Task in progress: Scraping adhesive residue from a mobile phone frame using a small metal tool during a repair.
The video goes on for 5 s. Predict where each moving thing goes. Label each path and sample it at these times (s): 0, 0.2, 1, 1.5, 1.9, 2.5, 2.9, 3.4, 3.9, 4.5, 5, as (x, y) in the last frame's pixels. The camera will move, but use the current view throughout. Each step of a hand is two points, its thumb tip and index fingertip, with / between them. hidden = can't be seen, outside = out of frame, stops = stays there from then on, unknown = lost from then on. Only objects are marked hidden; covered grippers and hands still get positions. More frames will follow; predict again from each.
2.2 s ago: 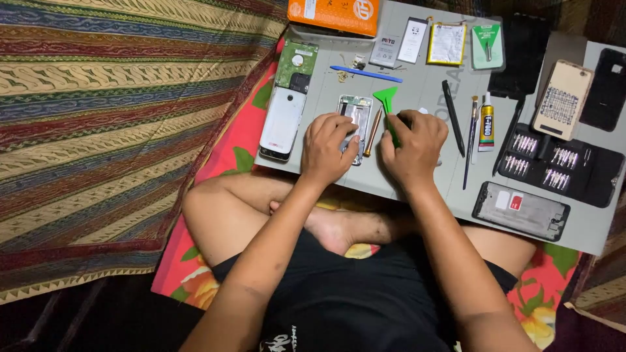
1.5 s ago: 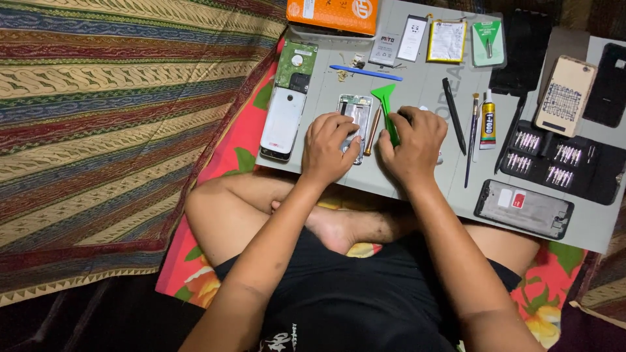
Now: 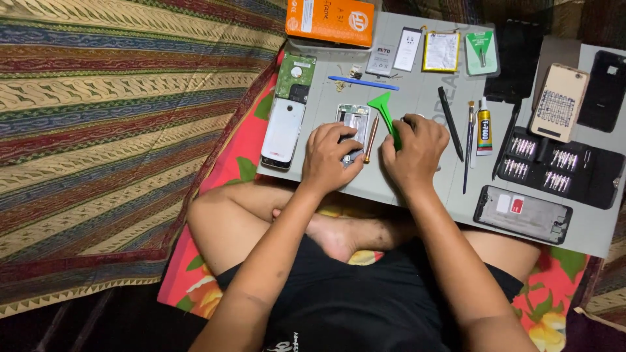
green plastic scraper tool: (385, 114) (387, 115) (386, 115) (390, 120) (395, 126) (397, 128) (394, 128) (392, 129) (394, 128) (400, 126) (401, 127)
right hand: (390, 134)/(394, 124) (390, 134)/(395, 123) (390, 135)/(395, 124) (392, 136)/(401, 134) (398, 138)/(404, 145) (396, 140)/(404, 149) (392, 141)/(401, 149) (393, 140)/(400, 139) (394, 138)/(403, 145) stops

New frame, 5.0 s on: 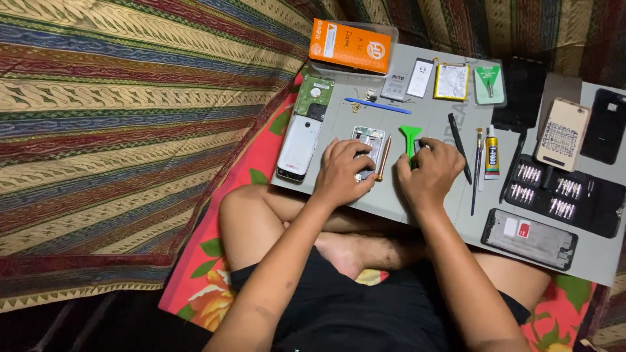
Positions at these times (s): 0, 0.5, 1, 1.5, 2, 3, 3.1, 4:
green plastic scraper tool: (410, 145) (410, 144) (414, 139) (416, 137) (417, 141) (425, 137) (425, 137) (413, 128)
left hand: (375, 175)/(371, 170) (375, 177)/(369, 170) (374, 176)/(371, 166) (381, 181)/(376, 158) (383, 185)/(377, 157) (389, 191)/(373, 164) (386, 190)/(372, 170) (363, 160)/(365, 149)
right hand: (407, 153)/(414, 163) (402, 154)/(412, 160) (409, 149)/(414, 148) (415, 149)/(419, 143) (413, 151)/(416, 143) (420, 149)/(421, 147) (418, 150)/(421, 146) (386, 161)/(383, 158)

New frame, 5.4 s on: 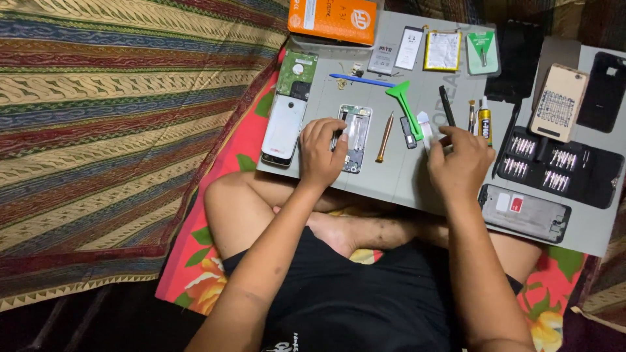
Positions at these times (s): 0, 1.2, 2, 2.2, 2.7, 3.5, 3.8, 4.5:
small black phone cover piece: (408, 132) (364, 118) (356, 108) stops
left hand: (346, 135)/(347, 128) (347, 132)/(341, 116) (349, 132)/(339, 112) (349, 132)/(340, 112) (353, 131)/(346, 111) (357, 122)/(350, 107) stops
right hand: (433, 144)/(439, 132) (369, 120)/(380, 119) (368, 110)/(372, 106) (370, 111)/(372, 106) (368, 114)/(370, 108) stops

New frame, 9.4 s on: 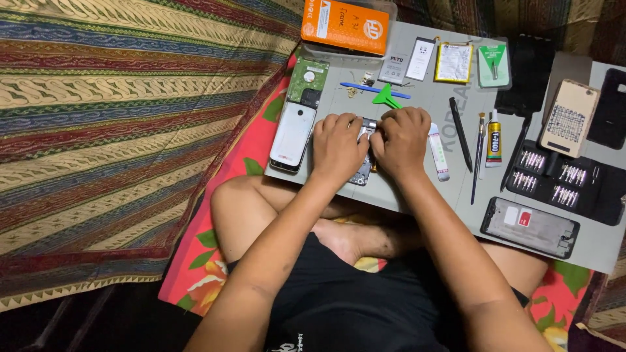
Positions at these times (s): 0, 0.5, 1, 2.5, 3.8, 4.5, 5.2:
left hand: (366, 133)/(362, 120) (365, 138)/(363, 120) (369, 143)/(373, 127) (372, 140)/(376, 125) (352, 120)/(352, 110) (349, 113)/(353, 113) (354, 112)/(358, 112)
right hand: (378, 127)/(378, 124) (380, 122)/(379, 123) (381, 124)/(380, 124) (389, 123)/(386, 124) (375, 122)/(382, 116) (375, 117)/(383, 112) (383, 114)/(387, 126)

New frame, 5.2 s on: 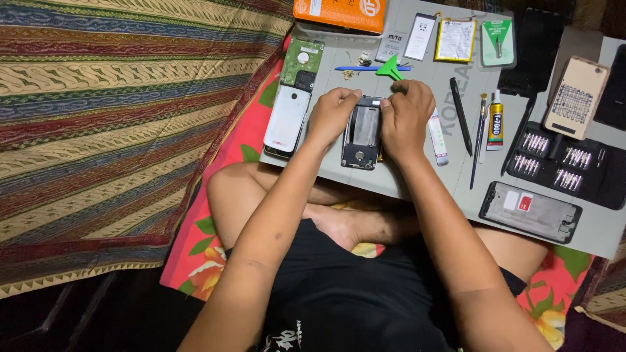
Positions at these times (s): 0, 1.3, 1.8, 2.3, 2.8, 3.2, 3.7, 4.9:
opened phone frame: (363, 133) (353, 130) (350, 132) (352, 133) (356, 131) (355, 135) stops
small black phone cover piece: (369, 102) (362, 106) (357, 106) (359, 104) (382, 86) (378, 90) (377, 93) (378, 105)
left hand: (353, 95)/(357, 96) (363, 144)/(343, 103) (362, 145)/(344, 108) (363, 144)/(344, 110) (364, 143)/(347, 102) (361, 118)/(353, 89) (372, 100)/(370, 78) (367, 98)/(370, 97)
right hand: (383, 97)/(387, 110) (365, 112)/(377, 108) (364, 111)/(371, 107) (367, 111)/(374, 105) (386, 95)/(393, 98) (381, 95)/(393, 95) (386, 97)/(391, 97) (389, 101)/(391, 102)

